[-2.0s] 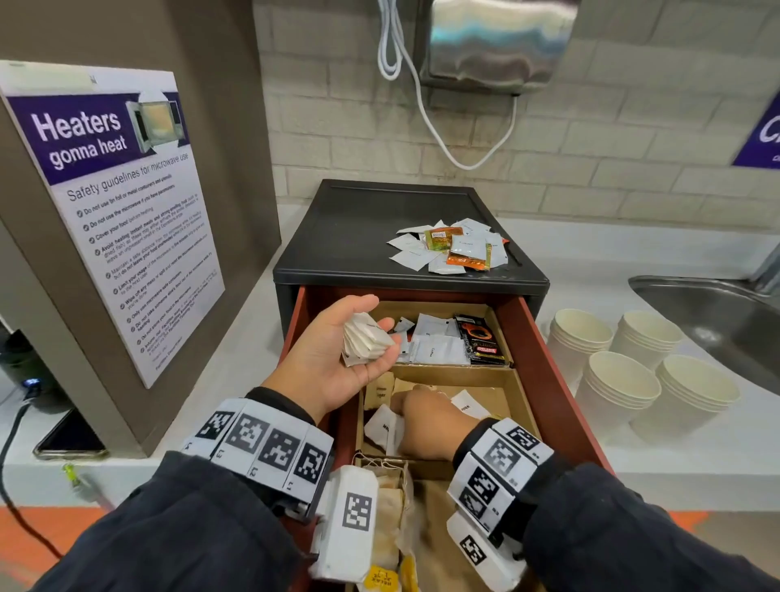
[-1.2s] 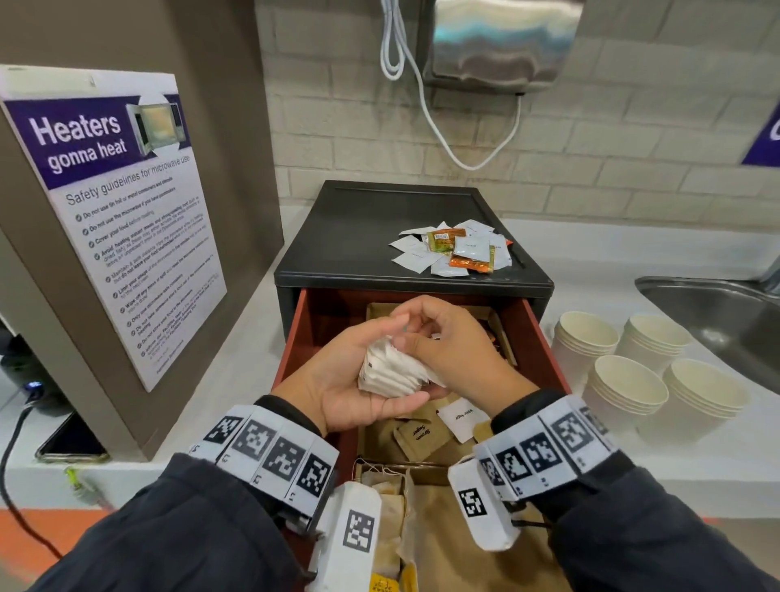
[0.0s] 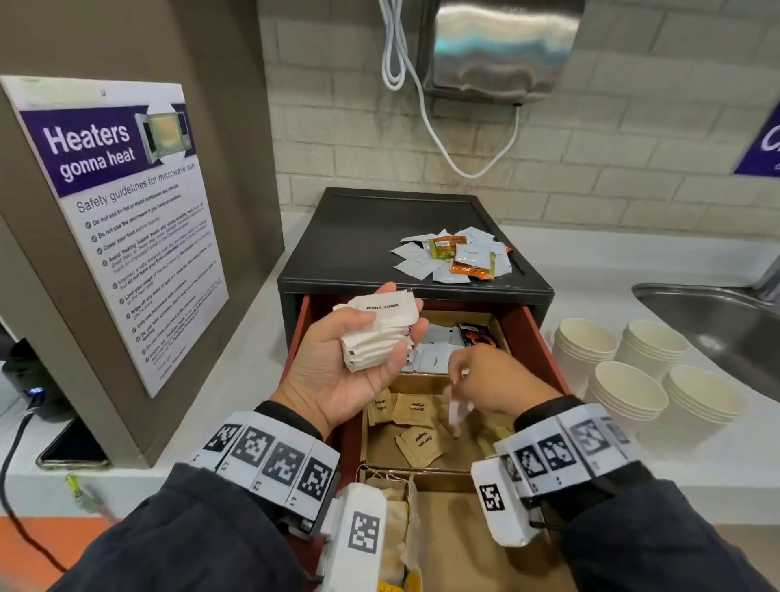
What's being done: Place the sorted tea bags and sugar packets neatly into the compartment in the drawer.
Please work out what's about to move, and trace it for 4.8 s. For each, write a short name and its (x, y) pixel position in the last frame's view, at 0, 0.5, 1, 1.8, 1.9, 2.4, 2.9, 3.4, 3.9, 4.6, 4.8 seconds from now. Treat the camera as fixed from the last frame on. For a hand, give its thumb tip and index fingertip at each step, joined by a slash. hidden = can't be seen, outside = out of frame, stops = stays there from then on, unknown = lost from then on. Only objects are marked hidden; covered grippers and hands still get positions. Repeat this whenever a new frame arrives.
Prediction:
stack of white sugar packets: (378, 330) (380, 339) (390, 356) (400, 351) (400, 364) (407, 360) (381, 338) (385, 355) (389, 351) (396, 361) (393, 362)
white sugar packet: (458, 408) (394, 315) hidden hidden hidden hidden hidden hidden hidden hidden hidden
left hand: (385, 327)/(403, 284) (389, 305)/(414, 296) (392, 305)/(425, 327) (403, 298)/(443, 328) (419, 328)/(451, 342) (421, 372)/(448, 342) (399, 323)/(424, 312) (385, 289)/(434, 323) (387, 315)/(432, 330) (404, 322)/(444, 341) (388, 326)/(429, 341)
right hand: (446, 387)/(451, 388) (392, 309)/(382, 295) (411, 333)/(384, 310) (384, 357)/(377, 292) (380, 360)/(377, 311) (407, 311)/(394, 301) (403, 318)/(393, 296) (370, 401)/(357, 287) (362, 384)/(358, 322) (364, 384)/(371, 335) (344, 373)/(363, 336)

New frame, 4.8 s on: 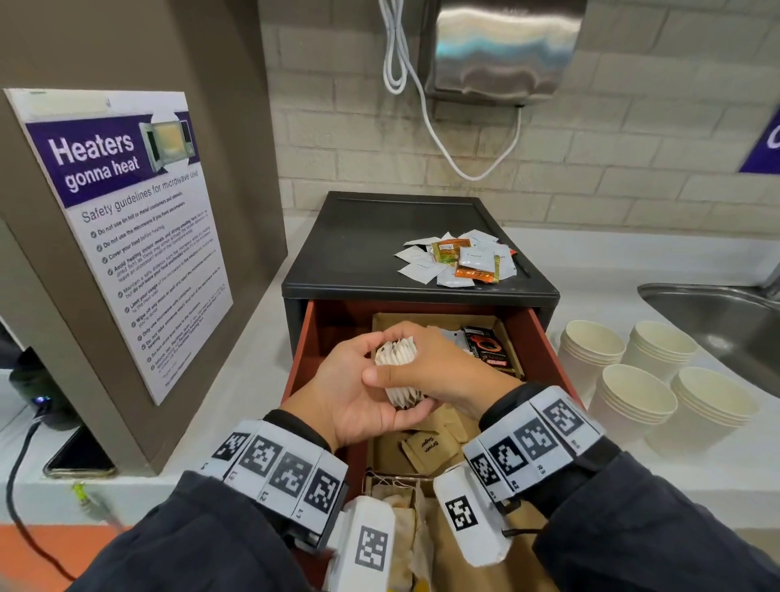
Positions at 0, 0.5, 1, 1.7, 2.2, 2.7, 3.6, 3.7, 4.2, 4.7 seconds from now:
stack of white sugar packets: (399, 367) (390, 345) (370, 338) (374, 342) (384, 343) (418, 344) (579, 472) (583, 478) (568, 509) (572, 540)
left hand: (393, 331)/(434, 346) (378, 337)/(422, 351) (364, 310)/(396, 319) (372, 321)/(406, 328) (384, 327)/(412, 330) (404, 323)/(440, 352) (600, 453)/(616, 473) (614, 457)/(618, 467) (593, 494)/(605, 482) (547, 528)/(561, 498)
right hand: (349, 379)/(367, 342) (378, 363)/(395, 307) (354, 345)/(380, 285) (361, 350)/(379, 291) (355, 365)/(406, 286) (399, 353)/(416, 318) (594, 529)/(552, 425) (585, 485)/(558, 420) (594, 530)/(530, 463) (586, 480)/(558, 429)

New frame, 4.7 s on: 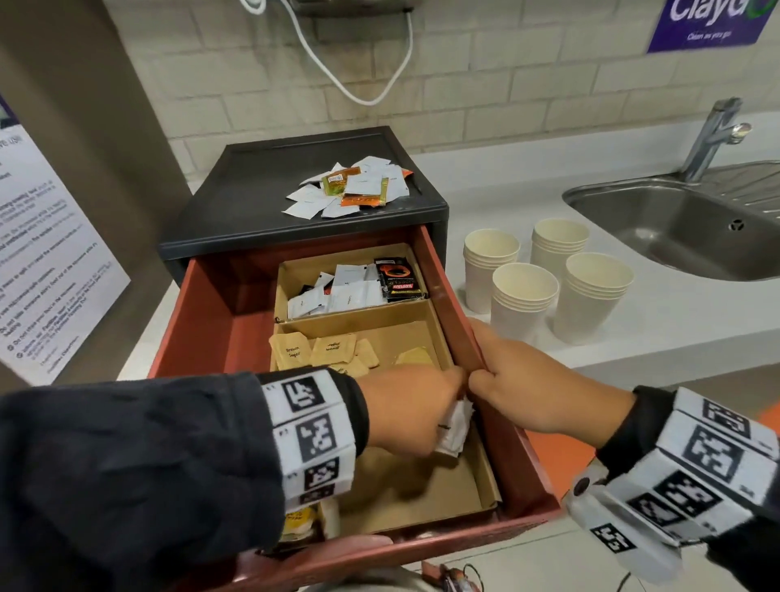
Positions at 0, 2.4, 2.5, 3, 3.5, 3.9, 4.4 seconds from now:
stack of white sugar packets: (455, 427) (431, 455) stops
left hand: (435, 422)/(451, 394) (373, 489)/(358, 469) (378, 486)/(364, 467) (390, 468)/(378, 450) (368, 342)/(357, 340) (299, 350)/(287, 341) (287, 319)/(278, 328)
right hand: (465, 373)/(443, 333) (470, 370)/(447, 346) (470, 370)/(449, 354) (469, 371)/(446, 352) (445, 352)/(451, 298) (347, 239)/(352, 233) (337, 359)/(344, 361)

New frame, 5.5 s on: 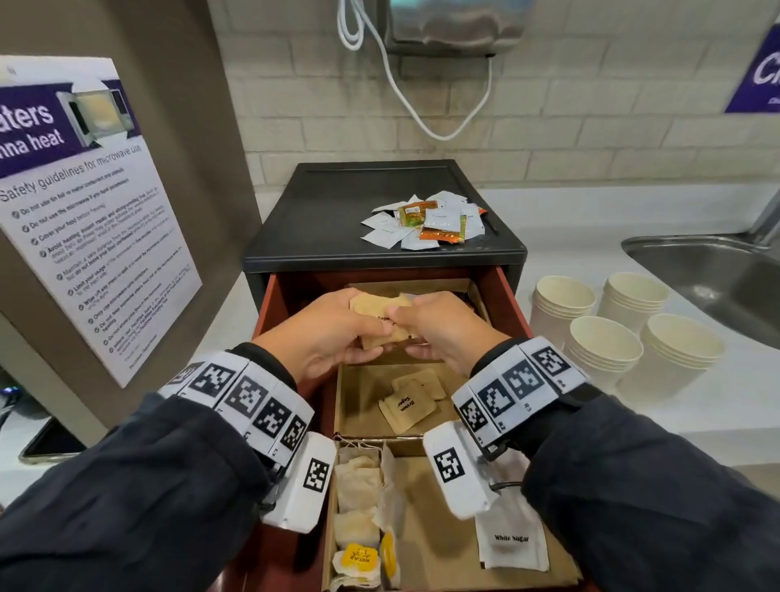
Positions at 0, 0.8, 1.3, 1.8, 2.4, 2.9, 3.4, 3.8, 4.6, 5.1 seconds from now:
bunch of brown sugar packets: (379, 316) (358, 335) (355, 319) (361, 319) (351, 324) (368, 319) (366, 321) (366, 318) (393, 337) (401, 381)
brown sugar packet: (476, 409) (476, 409) (476, 409) (476, 409) (476, 409) (476, 409) (450, 386) (428, 366) hidden hidden
left hand: (394, 324)/(391, 305) (351, 325)/(351, 330) (353, 316)/(361, 313) (360, 336)/(361, 321) (361, 289)/(382, 310) (367, 321)/(372, 316) (369, 340)/(378, 313) (371, 328)/(377, 317) (392, 342)/(404, 331) (400, 401)/(420, 391)
right hand: (387, 306)/(388, 309) (409, 337)/(401, 339) (372, 325)/(375, 328) (400, 390)/(402, 390) (371, 331)/(359, 322) (440, 345)/(436, 347) (461, 389)/(467, 390) (444, 338)/(438, 345) (396, 330)/(400, 321) (402, 427)/(387, 381)

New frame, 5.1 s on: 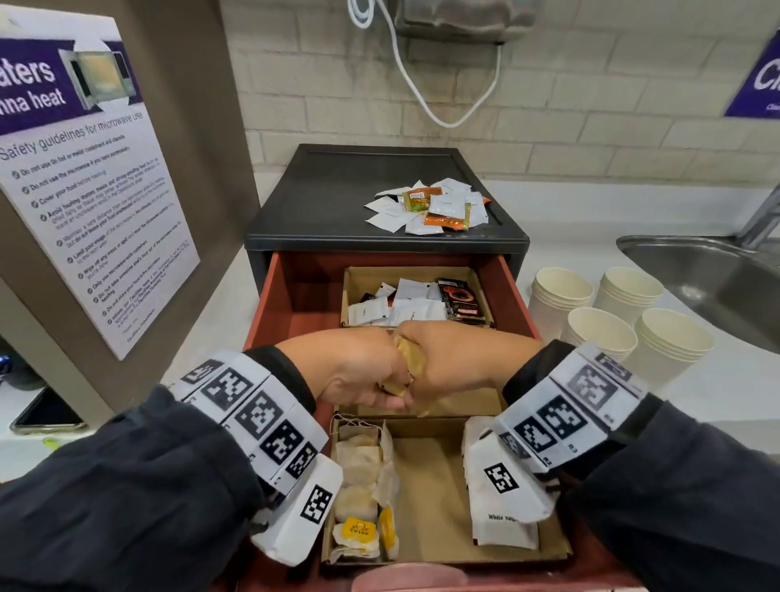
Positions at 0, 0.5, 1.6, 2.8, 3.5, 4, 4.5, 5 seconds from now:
bunch of brown sugar packets: (403, 363) (422, 463) (425, 457) (421, 412) stops
bunch of black and orange coffee sachets: (461, 300) (461, 300) (461, 300) (434, 257) (411, 233) (349, 266) (354, 268) (394, 265)
left hand: (401, 383)/(421, 373) (382, 355)/(386, 343) (358, 360)/(345, 340) (379, 290)/(388, 288) (391, 263)/(396, 280) (384, 269)/(387, 286) (370, 288)/(380, 276) (388, 292)/(392, 279)
right hand: (404, 407)/(389, 362) (432, 441)/(426, 437) (427, 423)/(401, 418) (439, 300)/(445, 299) (351, 300)/(352, 298) (436, 301)/(442, 309) (427, 288)/(440, 287) (424, 290)/(423, 286)

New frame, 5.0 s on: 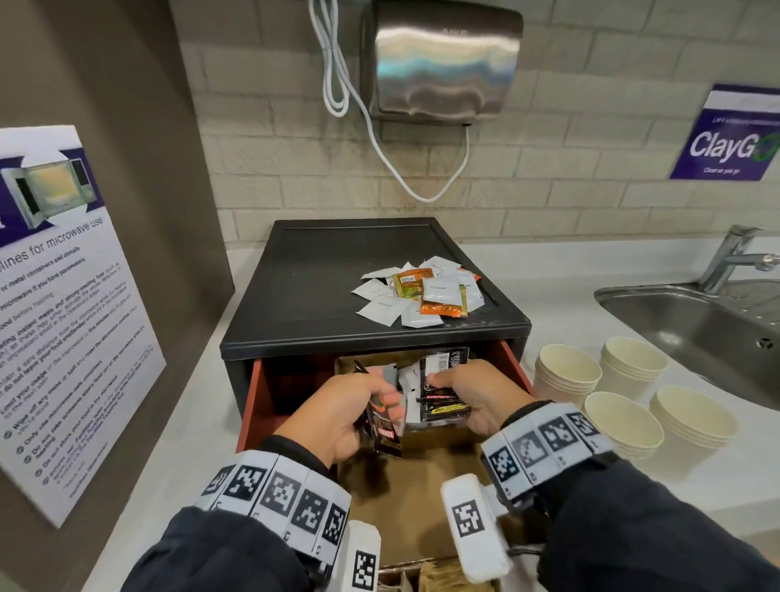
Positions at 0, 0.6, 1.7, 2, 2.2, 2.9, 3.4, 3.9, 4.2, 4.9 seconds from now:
bunch of black and orange coffee sachets: (412, 403) (413, 401) (393, 385) (393, 374) (379, 385) (377, 415) (384, 428) (437, 342) (424, 359) (372, 362)
left hand: (388, 395)/(390, 375) (388, 395)/(386, 389) (387, 382)/(393, 379) (386, 371)/(383, 370) (389, 374)/(380, 370) (378, 391)/(379, 388) (379, 396)/(398, 394) (381, 384)/(398, 378) (394, 365)/(405, 362) (396, 357)/(408, 344)
right hand: (426, 386)/(425, 381) (434, 376)/(432, 370) (418, 388)/(408, 383) (423, 361)/(433, 326) (418, 391)/(404, 398) (401, 409)/(386, 410) (398, 416)/(401, 414) (470, 322)/(462, 303) (433, 352)/(422, 340) (370, 386)/(393, 323)

